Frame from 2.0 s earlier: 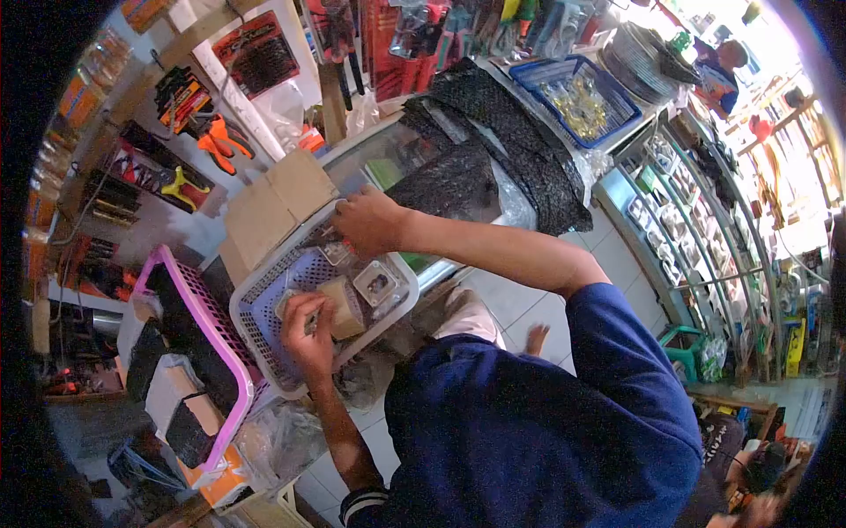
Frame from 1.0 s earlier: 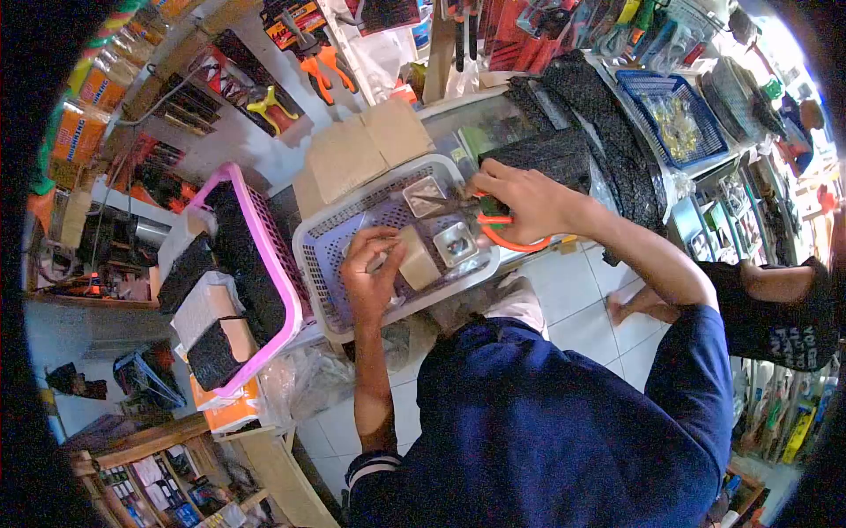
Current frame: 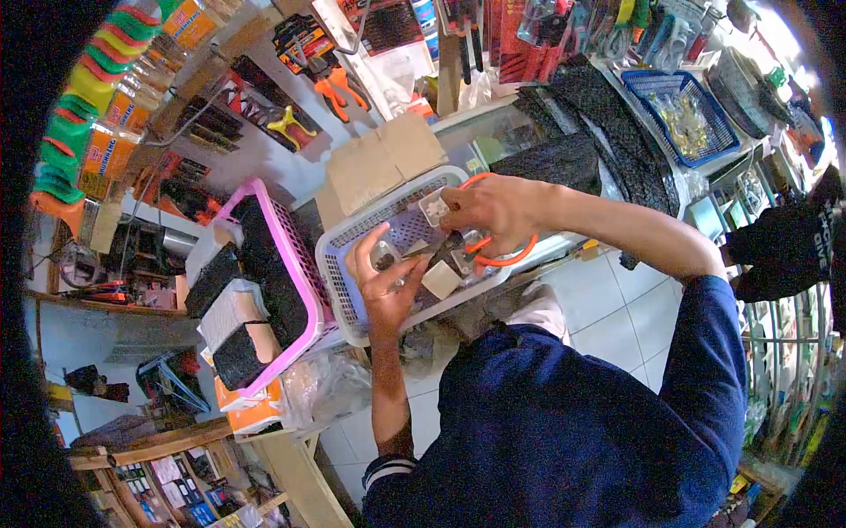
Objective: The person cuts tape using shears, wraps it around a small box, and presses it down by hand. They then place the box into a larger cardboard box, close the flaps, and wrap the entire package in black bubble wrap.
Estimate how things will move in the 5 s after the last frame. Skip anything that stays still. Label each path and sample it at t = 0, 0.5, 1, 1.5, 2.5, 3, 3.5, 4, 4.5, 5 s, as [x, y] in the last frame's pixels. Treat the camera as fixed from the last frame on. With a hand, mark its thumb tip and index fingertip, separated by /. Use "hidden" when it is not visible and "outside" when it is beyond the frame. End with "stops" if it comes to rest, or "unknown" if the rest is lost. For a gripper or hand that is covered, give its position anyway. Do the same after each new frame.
orange-handled shears: [473, 232] [468, 241] [450, 197] [421, 219] [427, 212] stops
strip of clear tape: hidden hidden [337, 259] [386, 248] [520, 231] [516, 263] [561, 221] [564, 168] [559, 164] hidden
left hand: [426, 264]/[417, 256] [417, 260]/[410, 255] [315, 282]/[335, 242] [389, 279]/[392, 249] [511, 252]/[503, 227] [506, 278]/[499, 281] [546, 195]/[517, 156] [555, 147]/[547, 145] [551, 159]/[546, 135] [554, 164]/[552, 166]
right hand: [479, 261]/[452, 228] [478, 253]/[452, 229] [449, 204]/[435, 178] [426, 214]/[417, 202] [540, 234]/[550, 216] [530, 270]/[537, 247] [582, 221]/[592, 200] [554, 206]/[601, 168] [563, 209]/[608, 168] [571, 203]/[606, 167]

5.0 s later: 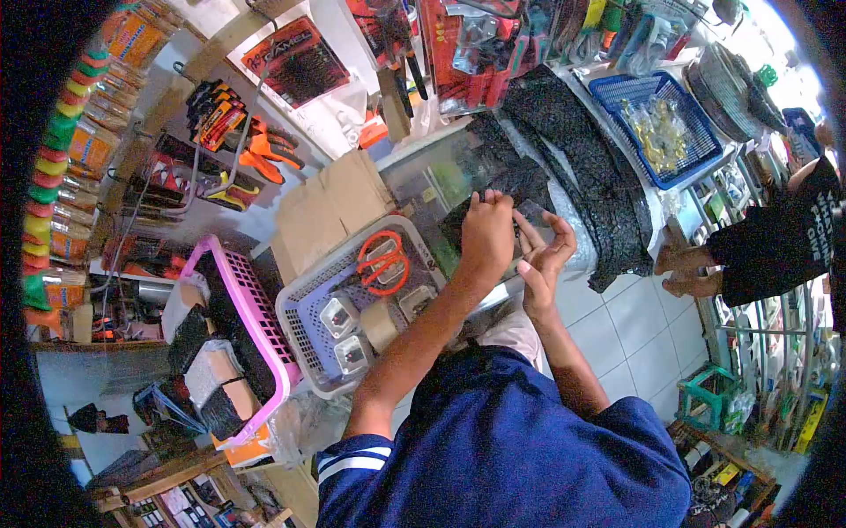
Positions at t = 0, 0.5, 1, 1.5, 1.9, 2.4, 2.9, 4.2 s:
black bubble-wrapped package: [509, 198] [496, 202] [499, 204] [498, 204] [488, 211] [478, 217] [475, 223] [279, 320]
left hand: [506, 209]/[504, 210] [511, 229]/[502, 194] [503, 228]/[497, 186] [512, 236]/[512, 186] [524, 243]/[526, 220] [529, 268]/[534, 246] [495, 380]/[490, 348] [287, 417]/[273, 408]
right hand: [520, 265]/[563, 214] [538, 252]/[561, 208] [558, 236]/[546, 205] [555, 236]/[539, 214] [570, 247]/[556, 231] [547, 223]/[555, 180] [508, 247]/[504, 201] [269, 302]/[289, 249]

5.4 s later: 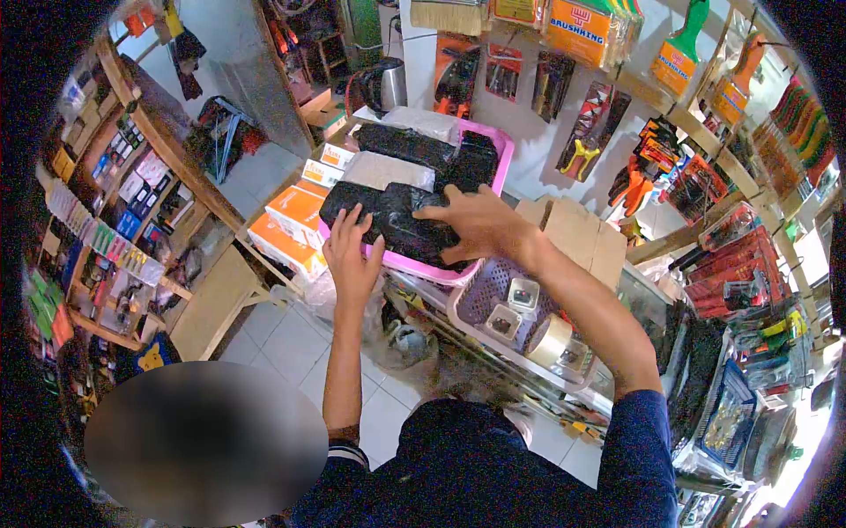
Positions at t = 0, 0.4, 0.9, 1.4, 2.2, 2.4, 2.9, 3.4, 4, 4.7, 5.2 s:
black bubble-wrapped package: [410, 222] [415, 226] [450, 237] [443, 229] stops
small brown cardboard box: [582, 238] [582, 238] [582, 238] [582, 238] [581, 239] [594, 238] [657, 379] [660, 398] [650, 406] [643, 404] [665, 336]
left hand: [379, 241]/[368, 217] [388, 236]/[375, 207] [446, 232]/[447, 198] [477, 230]/[476, 192] [586, 261]/[590, 249] [602, 244]/[608, 240] [697, 348]/[696, 341] [686, 389]/[676, 340] [669, 421]/[658, 371] [654, 405]/[648, 385] [598, 362]/[599, 330]
right hand: [451, 254]/[418, 215] [438, 269]/[414, 223] [439, 252]/[455, 211] [609, 334]/[611, 307] [625, 385]/[625, 369] [623, 396]/[623, 381] [680, 404]/[712, 370] [687, 423]/[699, 390] [677, 415]/[677, 392] [661, 426]/[668, 396] [672, 365]/[689, 341]

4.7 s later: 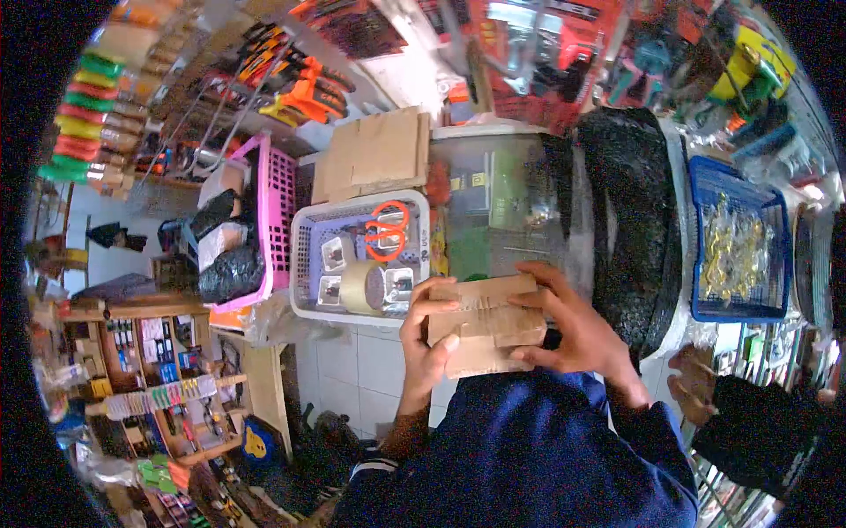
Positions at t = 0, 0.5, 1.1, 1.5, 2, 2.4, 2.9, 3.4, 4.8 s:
roll of clear packing tape: [362, 286] [362, 286] [356, 285] [362, 284] [360, 286] [361, 285] [349, 288] [323, 304] [310, 334]
small brown cardboard box: [485, 323] [491, 202] [482, 209] stops
left hand: [460, 339]/[455, 304] [364, 308]/[332, 282] [368, 303]/[349, 267] [363, 305]/[340, 278] [347, 296]/[339, 275] [350, 304]/[338, 280] [347, 317]/[307, 275] [349, 334]/[258, 289] [330, 316]/[259, 341]
right hand: [517, 355]/[516, 302] [522, 243]/[524, 195] [491, 239]/[498, 191] [394, 309]/[383, 284] [365, 313]/[372, 297] [360, 312]/[368, 296] [360, 318]/[360, 304] [344, 335]/[330, 311] [338, 364]/[308, 329]

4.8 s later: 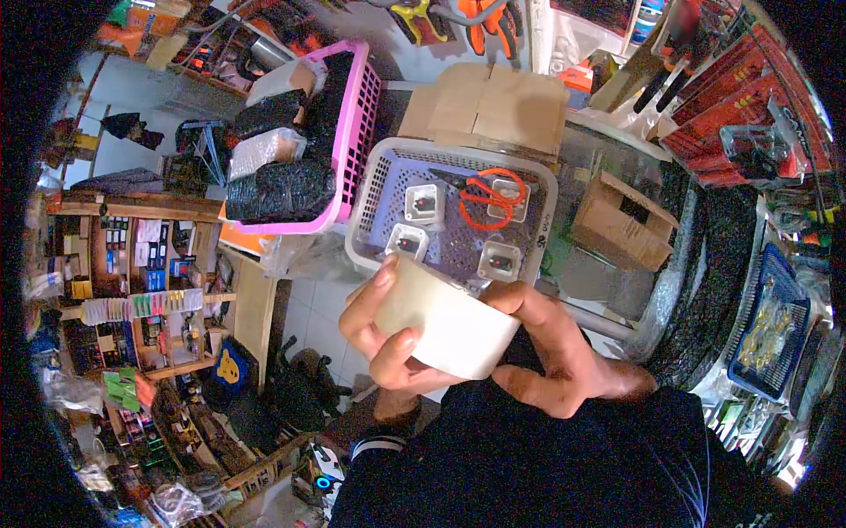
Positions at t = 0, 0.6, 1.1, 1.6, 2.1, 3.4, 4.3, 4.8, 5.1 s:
roll of clear packing tape: [447, 319] [453, 322] [461, 319] [470, 315] [471, 321] [476, 296] [467, 304] [475, 307] [478, 312]
left hand: [492, 305]/[405, 333] [492, 311]/[429, 337] [479, 292]/[417, 329] [513, 302]/[439, 326] [512, 317]/[438, 333] [527, 368]/[427, 264] [526, 364]/[432, 279] [518, 358]/[439, 268] [516, 354]/[453, 265]
right hand: [491, 369]/[475, 322] [497, 373]/[481, 322] [507, 370]/[487, 321] [516, 367]/[497, 317] [523, 362]/[498, 320] [502, 364]/[502, 348] [499, 381]/[504, 361] [512, 379]/[515, 347] [539, 363]/[522, 341]

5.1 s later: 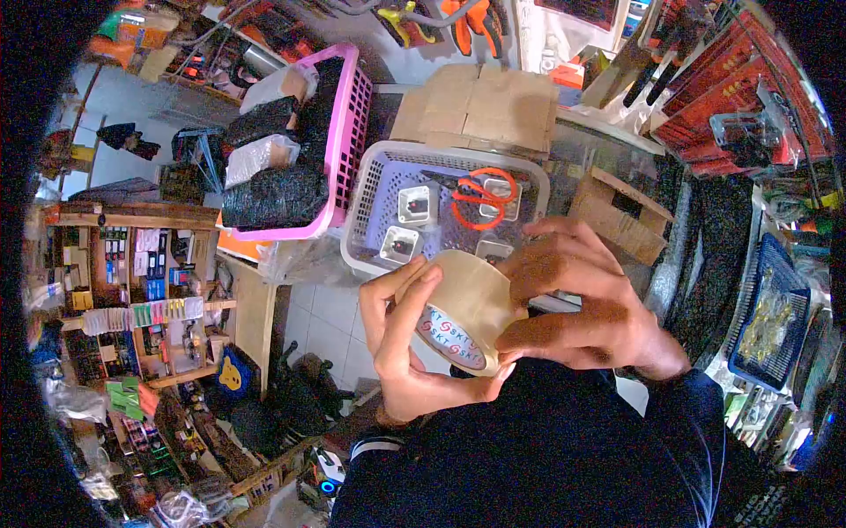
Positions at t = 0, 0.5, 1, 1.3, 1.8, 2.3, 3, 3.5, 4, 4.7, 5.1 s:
roll of clear packing tape: [467, 310] [466, 305] [471, 318] [464, 306] [466, 260] [454, 251] [444, 255] [442, 257] [439, 252] [431, 246] [433, 248]
left hand: [507, 352]/[439, 264] [508, 346]/[443, 251] [499, 359]/[448, 252] [493, 340]/[441, 247] [467, 258]/[453, 225] [452, 234]/[440, 230] [447, 232]/[439, 224] [423, 224]/[417, 221] [411, 216]/[406, 212] [403, 221]/[398, 211] [405, 225]/[403, 220]
right hand: [529, 360]/[511, 338] [520, 331]/[503, 306] [509, 327]/[492, 263] [500, 314]/[496, 290] [489, 250]/[480, 229] [475, 222]/[454, 203] [449, 219]/[419, 196] [436, 238]/[445, 194] [428, 243]/[452, 195] [469, 192]/[467, 172] [471, 194]/[470, 169]

